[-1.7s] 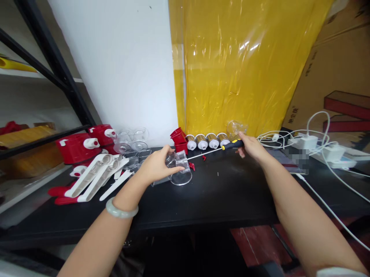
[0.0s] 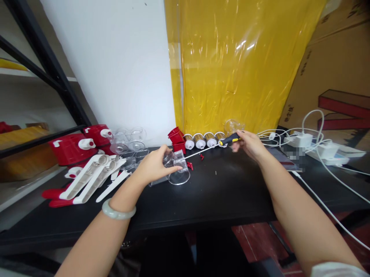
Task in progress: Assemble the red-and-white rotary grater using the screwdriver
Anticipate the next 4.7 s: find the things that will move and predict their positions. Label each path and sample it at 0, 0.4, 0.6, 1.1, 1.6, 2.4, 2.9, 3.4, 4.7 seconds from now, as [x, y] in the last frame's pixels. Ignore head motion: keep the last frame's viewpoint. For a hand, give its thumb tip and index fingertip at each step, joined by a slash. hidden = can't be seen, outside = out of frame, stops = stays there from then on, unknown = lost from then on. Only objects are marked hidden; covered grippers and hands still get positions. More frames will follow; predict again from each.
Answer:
black-and-yellow screwdriver: [217, 145] [217, 144] [218, 146] [217, 147] [218, 148] [218, 148] [218, 147] [217, 147] [221, 152]
right hand: [234, 131]/[235, 138] [236, 130]/[233, 135] [237, 128]/[235, 141] [236, 127]/[233, 138] [235, 129]/[236, 141] [232, 131]/[232, 135] [234, 129]/[234, 133] [234, 131]/[239, 129] [248, 142]/[247, 141]

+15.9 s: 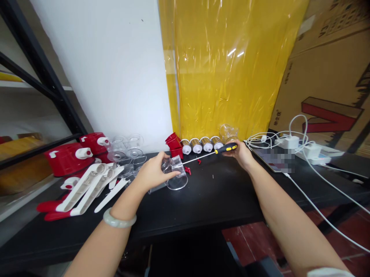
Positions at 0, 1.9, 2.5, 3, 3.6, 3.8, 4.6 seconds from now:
black-and-yellow screwdriver: [213, 153] hidden [214, 154] [213, 154] [211, 159] [209, 161] [204, 164]
clear plastic grater housing: [172, 173] [178, 137] [220, 139] [227, 144] [229, 147] stops
white crank handle with red grip: [80, 186] [80, 186] [80, 186] [80, 186] [80, 186] [80, 186] [88, 170]
left hand: [179, 173]/[170, 159] [173, 125]/[171, 125] [220, 135]/[214, 132] [228, 145]/[220, 137] [185, 144]/[182, 137] [143, 154]/[142, 151] [95, 173]/[86, 176]

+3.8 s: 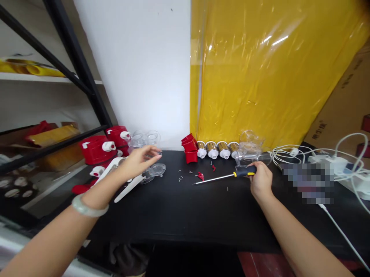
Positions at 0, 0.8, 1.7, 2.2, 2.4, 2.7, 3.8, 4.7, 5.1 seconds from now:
black-and-yellow screwdriver: [228, 176] [223, 178] [210, 179] [200, 184] [198, 184] stops
white crank handle with red grip: [108, 170] [111, 162] [169, 162] [167, 164] [167, 163] [166, 159] [170, 166] [177, 171] [180, 176]
small red plastic latch: [200, 176] [200, 176] [200, 176] [200, 176] [200, 176] [200, 176] [187, 155] [182, 165] [185, 168]
left hand: [161, 156]/[160, 152] [117, 168]/[109, 169] [176, 157]/[175, 158] [177, 160]/[172, 163] [179, 167]/[172, 164] [177, 159]/[173, 157] [168, 154]/[178, 156] [177, 161]/[185, 163] [179, 165]/[187, 166]
right hand: [254, 164]/[251, 167] [247, 166]/[243, 167] [230, 165]/[228, 170] [221, 185]/[218, 180] [218, 185]/[214, 179] [206, 178]/[204, 176] [188, 153]/[189, 153] [178, 168]/[184, 168] [179, 172]/[187, 166]

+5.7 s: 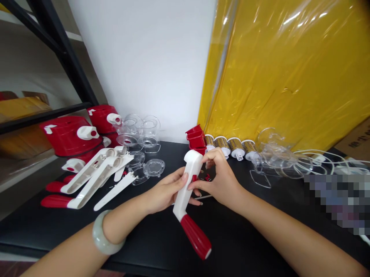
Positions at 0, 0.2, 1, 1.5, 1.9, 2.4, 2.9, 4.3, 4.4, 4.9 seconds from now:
white crank handle with red grip: [185, 192] [185, 196] [178, 168] [181, 170] [183, 170] [182, 169] [180, 168] [186, 176] stops
small red plastic latch: [194, 178] [192, 173] [185, 157] [186, 160] [187, 162] [186, 161] [184, 159] [192, 167] stops
left hand: [189, 177]/[197, 176] [193, 187]/[197, 183] [188, 166]/[184, 166] [191, 170]/[181, 170] [191, 171]/[182, 171] [190, 171]/[180, 171] [187, 170]/[178, 170] [194, 183]/[185, 179] stops
right hand: [188, 184]/[200, 163] [188, 190]/[195, 155] [207, 161]/[204, 159] [201, 179]/[199, 176] [197, 176]/[195, 174] [194, 178]/[195, 178] [193, 169]/[192, 167] [190, 170]/[200, 144] [191, 170]/[197, 144] [193, 171]/[195, 151]

